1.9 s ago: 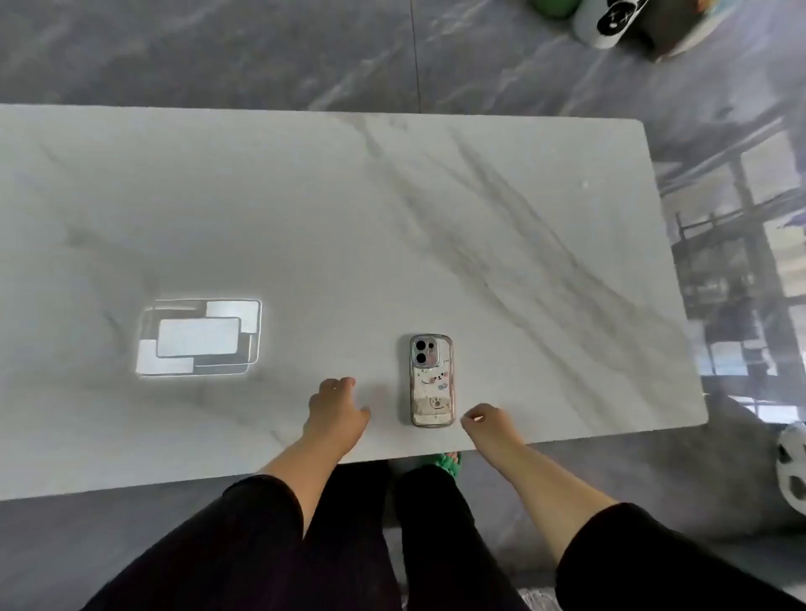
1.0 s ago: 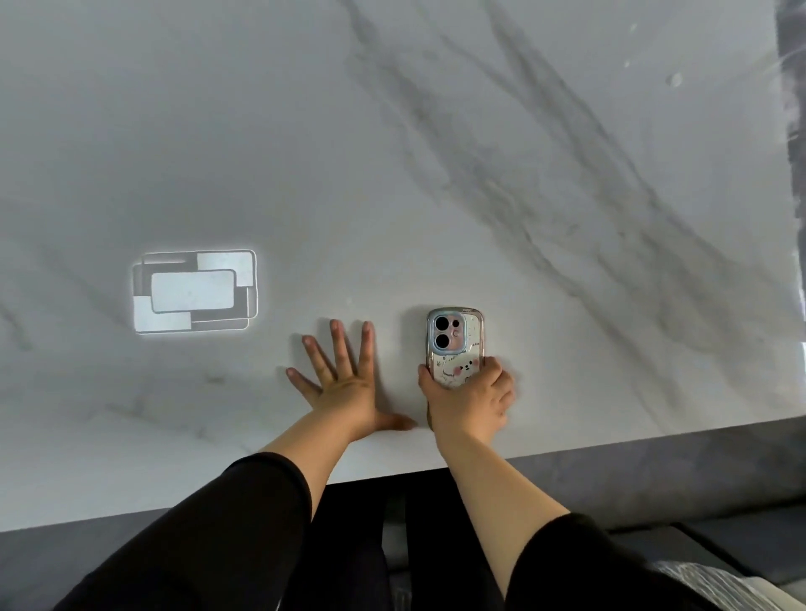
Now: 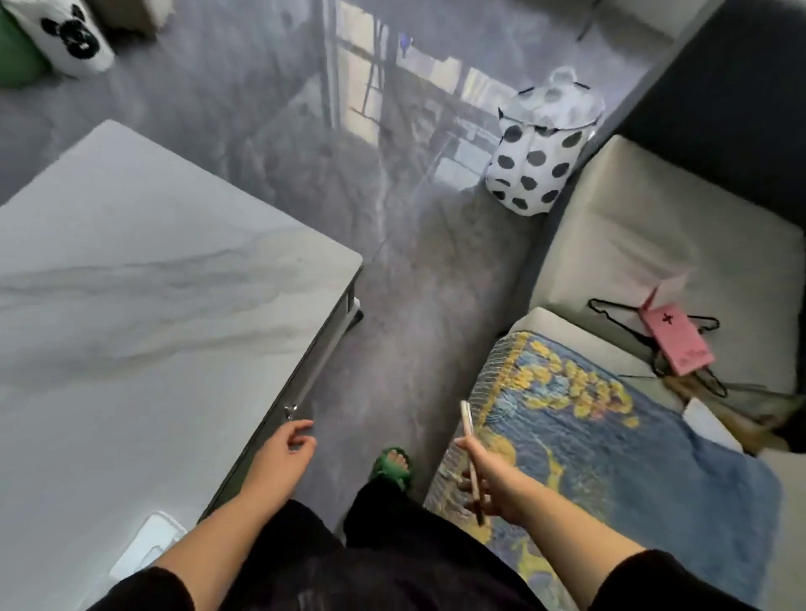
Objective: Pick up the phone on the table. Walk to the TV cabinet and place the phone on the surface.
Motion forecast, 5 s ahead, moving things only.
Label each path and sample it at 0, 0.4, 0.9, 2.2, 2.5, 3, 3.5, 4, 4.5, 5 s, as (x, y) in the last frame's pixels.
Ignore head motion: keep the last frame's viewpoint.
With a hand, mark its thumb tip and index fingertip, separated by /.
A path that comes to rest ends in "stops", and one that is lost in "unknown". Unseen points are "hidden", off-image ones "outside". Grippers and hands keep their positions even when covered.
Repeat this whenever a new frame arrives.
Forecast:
phone in a cartoon case: (474, 462) (493, 324) (516, 174) outside outside outside outside outside outside outside
left hand: (312, 444)/(314, 430) (354, 325)/(356, 324) (375, 159)/(377, 167) (171, 9)/(174, 20) outside outside outside outside outside outside
right hand: (451, 440)/(457, 468) (475, 320)/(471, 337) (498, 182)/(504, 208) outside outside outside outside outside outside outside

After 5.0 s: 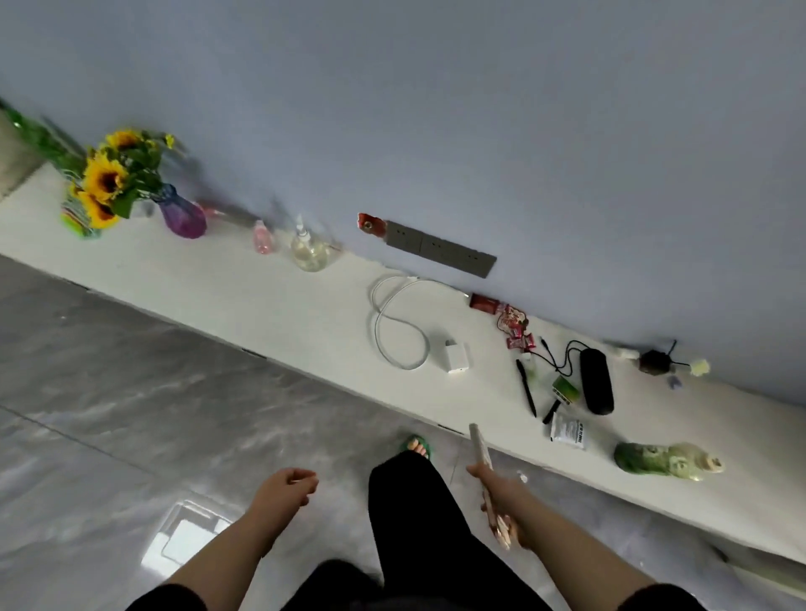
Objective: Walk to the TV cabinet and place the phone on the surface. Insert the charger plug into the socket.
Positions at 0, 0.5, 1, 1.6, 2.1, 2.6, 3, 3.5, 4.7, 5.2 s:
phone in a cartoon case: (489, 485) (417, 350) (348, 317) (352, 309) stops
white charger plug: (456, 358) (456, 358) (456, 358) (456, 358) (456, 358) (459, 358) (426, 327) (430, 270) (432, 260) (432, 257)
left hand: (315, 482)/(316, 482) (330, 340)/(332, 340) (329, 324)/(318, 282) (332, 337)/(321, 287) (338, 330)/(321, 285) (415, 352)/(386, 310) (410, 350)/(378, 305) stops
right hand: (467, 467)/(479, 491) (401, 341)/(413, 362) (332, 309)/(343, 326) (333, 311)/(369, 312) (351, 315)/(372, 308) (449, 362)/(477, 352) (419, 324)/(428, 323) (429, 268)/(423, 274) (433, 257)/(426, 264) (434, 253)/(429, 262)

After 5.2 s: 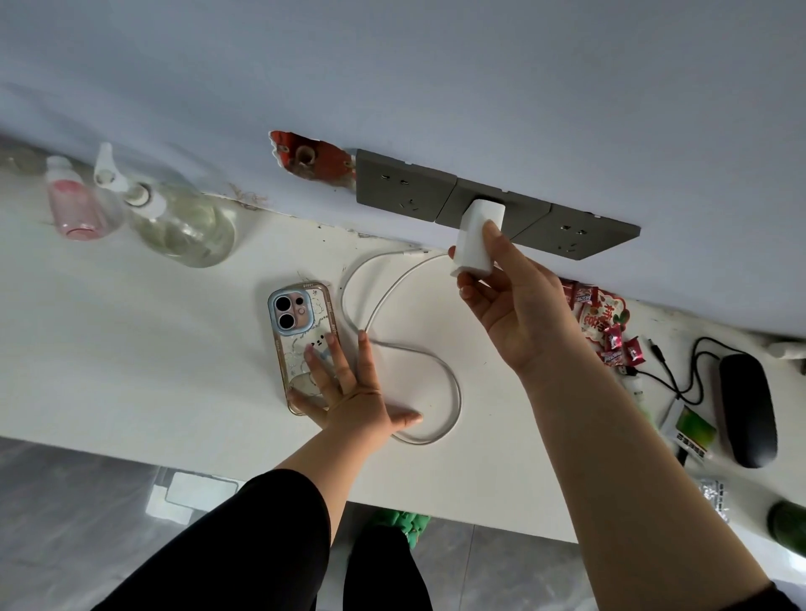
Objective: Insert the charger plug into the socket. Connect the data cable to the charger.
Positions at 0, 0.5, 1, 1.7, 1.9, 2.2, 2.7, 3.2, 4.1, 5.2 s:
white data cable: (403, 346) (403, 346) (388, 336) (435, 419) (433, 419) (437, 427) (455, 433) (455, 433) (438, 418) (460, 406)
left hand: (430, 416)/(354, 332) (430, 417)/(357, 331) (418, 413)/(359, 332) (401, 378)/(350, 335) (401, 379)/(350, 335) (401, 379)/(348, 333) (401, 379)/(349, 334) (403, 379)/(350, 334) (400, 380)/(346, 334) (322, 381)/(336, 326)
right hand: (484, 227)/(470, 248) (520, 247)/(466, 266) (399, 301)/(409, 300) (450, 341)/(472, 353) (465, 325)/(466, 333) (463, 352)/(458, 345) (457, 310)/(439, 309) (461, 305)/(443, 305) (463, 288)/(442, 294) (397, 332)/(390, 346)

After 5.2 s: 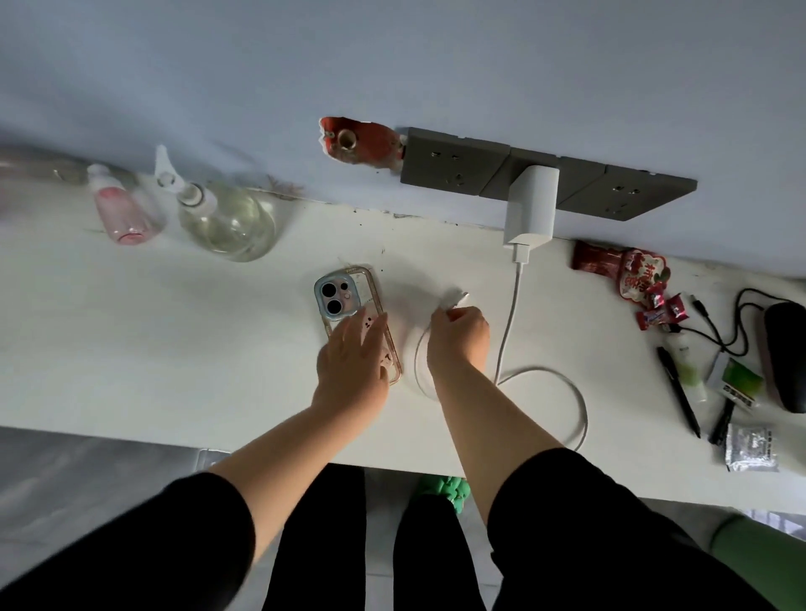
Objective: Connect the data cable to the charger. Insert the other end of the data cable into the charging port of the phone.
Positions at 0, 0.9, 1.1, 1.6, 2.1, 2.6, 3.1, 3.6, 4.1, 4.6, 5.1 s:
phone in a cartoon case: (358, 328) (353, 367) (345, 399) (343, 539) (353, 556) (359, 537) (361, 553) (368, 540) (379, 557) (395, 366) (362, 305)
white data cable: (510, 375) (541, 390) (542, 379) (578, 428) (571, 422) (560, 410) (552, 402) (533, 387) (543, 404) (518, 365) (483, 340)
left hand: (376, 361)/(383, 308) (349, 400)/(388, 332) (364, 454)/(389, 343) outside/(407, 428) outside/(410, 448) outside/(409, 432) outside/(408, 447) outside/(420, 433) (427, 574)/(415, 519) (302, 292)/(343, 309) (312, 261)/(334, 265)
right hand: (442, 308)/(437, 322) (452, 391)/(442, 400) (505, 423)/(501, 437) outside (598, 609)/outside (566, 567)/(566, 585) (551, 575)/(559, 602) outside/(485, 429) (471, 576)/(413, 499) (447, 390)/(401, 393) (396, 330)/(386, 322)

